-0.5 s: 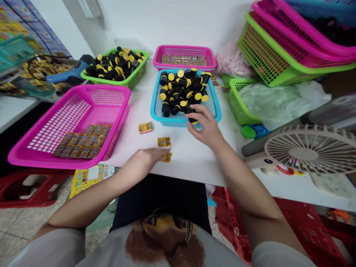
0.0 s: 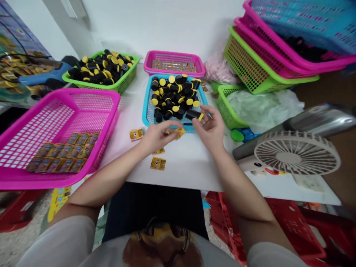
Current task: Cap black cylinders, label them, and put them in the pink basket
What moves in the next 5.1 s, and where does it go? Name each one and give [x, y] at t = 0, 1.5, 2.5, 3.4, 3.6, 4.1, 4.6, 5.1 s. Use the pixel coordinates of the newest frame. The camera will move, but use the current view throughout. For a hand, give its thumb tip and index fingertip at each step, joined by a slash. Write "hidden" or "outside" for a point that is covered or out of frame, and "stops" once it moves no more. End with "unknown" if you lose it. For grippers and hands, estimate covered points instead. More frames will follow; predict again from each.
black cylinder with yellow cap: [195, 116] [183, 135] [181, 134] [173, 134] [171, 139] [168, 140] [169, 142] [170, 144]
yellow printed label sleeve: [179, 133] [177, 138] [172, 136] [169, 136] [168, 142] hidden hidden hidden
left hand: [180, 133]/[181, 128] [175, 133]/[182, 132] [180, 141]/[174, 137] [181, 142]/[171, 120] [181, 148]/[178, 124] [179, 144]/[172, 123] [182, 150]/[175, 126] [183, 156]/[179, 130]
right hand: [193, 120]/[198, 109] [185, 140]/[183, 129] [184, 136]/[182, 129] [173, 144]/[171, 129] [169, 150]/[167, 135] [168, 150]/[164, 137] [169, 151]/[167, 145] [171, 154]/[168, 148]

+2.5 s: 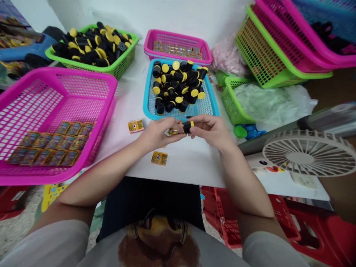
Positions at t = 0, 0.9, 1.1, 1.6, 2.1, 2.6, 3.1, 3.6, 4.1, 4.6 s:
black cylinder with yellow cap: [186, 128] [178, 128] [175, 133] [172, 134] [173, 136] [175, 139] [72, 121] [48, 121] hidden hidden
yellow printed label sleeve: [176, 130] [174, 130] [173, 137] hidden hidden hidden [67, 122] hidden hidden hidden
yellow printed label sleeve: [159, 158] [159, 158] [159, 158] [159, 158] [159, 158] [159, 158] [159, 158] [159, 158] [160, 163] [161, 170]
left hand: [184, 136]/[177, 131] [187, 137]/[176, 112] [186, 143]/[183, 117] [184, 139]/[176, 115] [187, 145]/[181, 119] [188, 152]/[185, 123] [92, 131]/[80, 124] [72, 123]/[56, 121] [164, 182]/[165, 161] [156, 185]/[167, 177]
right hand: [190, 130]/[187, 123] [177, 138]/[178, 122] [172, 145]/[174, 129] [171, 144]/[169, 131] [172, 146]/[171, 140] [175, 149]/[172, 143] [184, 134]/[187, 132] [186, 109]/[184, 106] [178, 111]/[181, 108] [198, 110]/[200, 106]

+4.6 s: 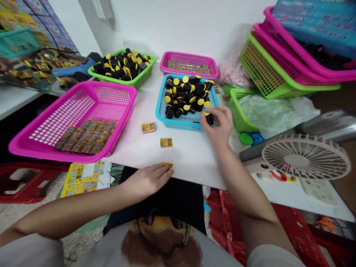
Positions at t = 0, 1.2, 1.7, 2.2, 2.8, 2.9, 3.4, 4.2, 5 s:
black cylinder with yellow cap: [209, 118] [196, 126] [190, 132] [185, 131] [182, 130] [182, 132] [176, 138] [176, 136] [126, 130]
yellow printed label sleeve: [167, 165] [187, 131] [183, 135] [180, 134] [179, 132] [179, 134] hidden hidden [127, 131]
left hand: [161, 176]/[171, 171] [184, 131]/[184, 110] [189, 139]/[183, 107] [189, 138]/[183, 114] [188, 137]/[180, 116] [190, 139]/[183, 121] [188, 149]/[189, 129] [185, 147]/[188, 122] [133, 132]/[132, 129]
right hand: [202, 115]/[204, 112] [202, 119]/[208, 129] [189, 138]/[202, 139] [191, 134]/[190, 126] [180, 139]/[180, 125] [180, 140]/[177, 128] [174, 148]/[172, 138] [175, 146]/[173, 139] [183, 136]/[181, 130]

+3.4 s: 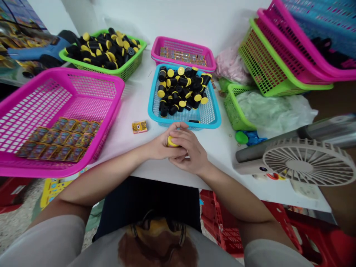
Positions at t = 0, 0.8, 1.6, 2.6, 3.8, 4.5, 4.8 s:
black cylinder with yellow cap: [173, 142] [172, 139] [111, 133] hidden hidden hidden hidden
black cylinder with yellow cap: hidden hidden hidden [191, 114] [194, 121] [203, 118] [203, 123]
yellow printed label sleeve: hidden hidden [159, 146] [159, 146] [162, 143] [183, 131] [185, 130]
left hand: [186, 154]/[187, 130] [183, 151]/[185, 123] [120, 136]/[119, 132] [137, 150]/[145, 140] [158, 148]/[158, 149] [182, 128]/[176, 140] [186, 130]/[181, 137]
right hand: [171, 152]/[168, 143] [171, 150]/[170, 143] [180, 137]/[178, 132] [188, 120]/[187, 115] [189, 125]/[190, 114] [211, 119]/[208, 110] [211, 123]/[207, 115]

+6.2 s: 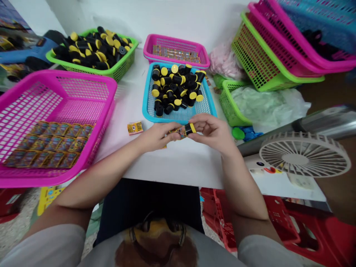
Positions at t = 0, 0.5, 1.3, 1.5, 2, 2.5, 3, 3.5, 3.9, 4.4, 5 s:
black cylinder with yellow cap: [186, 131] [178, 133] [177, 127] [174, 133] [169, 143] [169, 138] [173, 133] [85, 105] [96, 112] hidden hidden
yellow printed label sleeve: [178, 133] [174, 135] [177, 131] [173, 139] [172, 138] [172, 137] [170, 136] hidden hidden hidden hidden
left hand: [180, 134]/[182, 132] [180, 139]/[176, 135] [183, 133]/[177, 128] [183, 141]/[175, 129] [180, 158]/[182, 139] [184, 145]/[172, 126] [182, 142]/[174, 129] [97, 115]/[92, 110] [105, 122]/[104, 120] [130, 131]/[137, 121] [171, 185]/[174, 162]
right hand: [188, 138]/[190, 123] [184, 142]/[183, 128] [173, 141]/[177, 123] [174, 142]/[173, 126] [163, 158]/[165, 145] [171, 146]/[166, 141] [177, 136]/[182, 125] [179, 128]/[182, 121] [179, 127]/[181, 122] [163, 110]/[163, 103] [172, 122]/[166, 122]

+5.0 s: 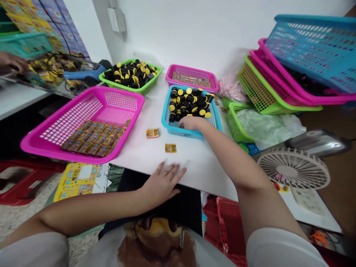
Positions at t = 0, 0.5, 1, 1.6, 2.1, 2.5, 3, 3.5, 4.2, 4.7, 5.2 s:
black cylinder with yellow cap: [182, 125] [204, 127] [201, 129] [210, 126] [209, 132] [203, 131] [195, 134] [190, 133] [191, 138] [188, 140] [186, 144]
yellow printed label sleeve: [171, 148] [173, 178] [170, 157] [197, 125] [190, 134] [192, 132] [188, 134] [187, 134] [190, 142] hidden hidden
left hand: [178, 185]/[183, 165] [170, 183]/[177, 178] [168, 158]/[169, 160] [202, 121]/[187, 133] [186, 127]/[184, 141] [191, 127]/[191, 135] [195, 139]/[195, 130] [196, 139]/[188, 123] [200, 141]/[189, 120] [195, 151]/[196, 131] [198, 158]/[198, 133]
right hand: [184, 131]/[178, 131] [199, 126]/[201, 123] [195, 131]/[197, 128] [206, 124]/[209, 122] [216, 131]/[219, 135] [205, 131]/[211, 135] [194, 140]/[204, 140] [192, 138]/[195, 138] [189, 145]/[192, 132] [182, 150]/[185, 140] [185, 153]/[183, 150]

